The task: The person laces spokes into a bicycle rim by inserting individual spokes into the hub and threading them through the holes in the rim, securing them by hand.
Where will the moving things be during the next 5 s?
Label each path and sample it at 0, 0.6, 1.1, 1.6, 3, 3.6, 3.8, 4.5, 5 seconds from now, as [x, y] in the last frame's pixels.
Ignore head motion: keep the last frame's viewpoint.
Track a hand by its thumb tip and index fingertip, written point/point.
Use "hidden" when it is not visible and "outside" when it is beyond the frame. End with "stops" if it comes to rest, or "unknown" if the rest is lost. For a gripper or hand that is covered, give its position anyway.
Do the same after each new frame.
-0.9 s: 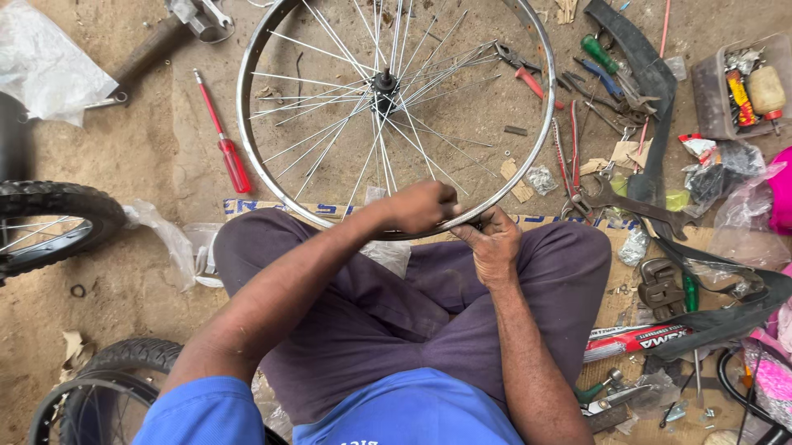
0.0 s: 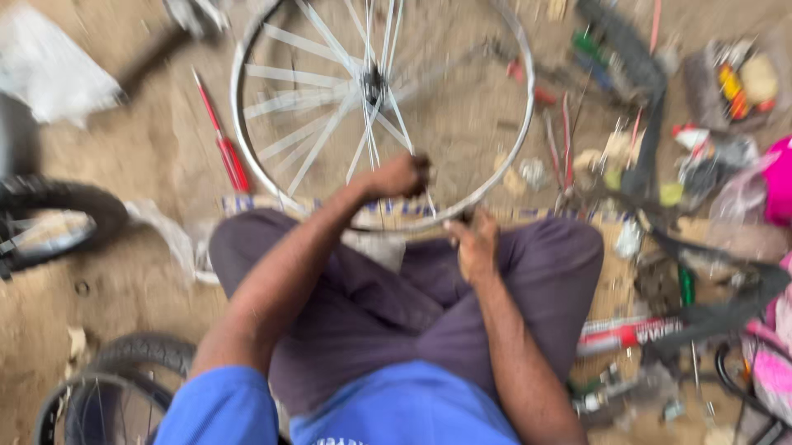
silver bicycle wheel rim with hub and spokes: [381, 87] [382, 101] [375, 102] [373, 100] [364, 93] [357, 90] [364, 96] stops
left hand: [430, 182]/[427, 184] [443, 220]/[439, 218] [423, 195]/[421, 197] [436, 217]/[427, 219] [402, 190]/[382, 172] [400, 209]/[383, 204] [405, 203]/[388, 204] [418, 202]/[414, 207] [433, 203]/[423, 209]
right hand: [449, 222]/[455, 213] [487, 179]/[486, 181] [474, 182]/[480, 178] [476, 178]/[481, 177] [519, 192]/[514, 186] [465, 209]/[465, 205] [455, 220]/[455, 216] [431, 227]/[435, 222] [428, 231]/[434, 230]

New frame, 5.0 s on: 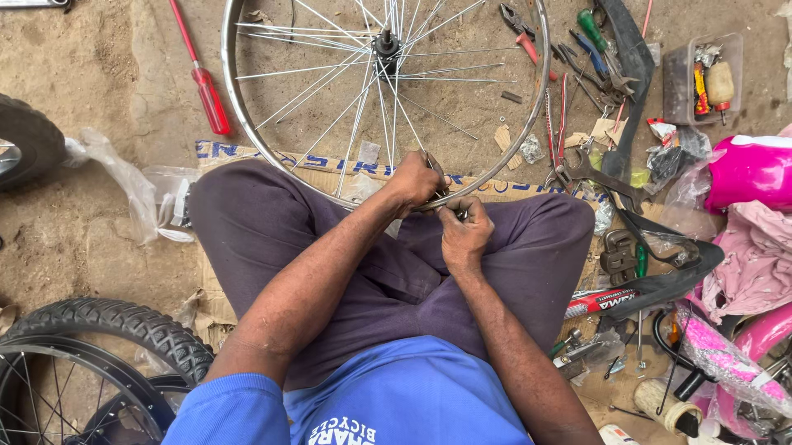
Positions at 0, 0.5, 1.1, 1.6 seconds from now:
silver bicycle wheel rim with hub and spokes: [386, 52] [384, 53] [391, 48] [389, 27]
left hand: [450, 178]/[439, 184] [449, 183]/[440, 192] [451, 189]/[445, 187] [466, 170]/[460, 165]
right hand: [442, 207]/[449, 207] [448, 205]/[461, 205] [450, 202]/[465, 204] [468, 179]/[473, 168]

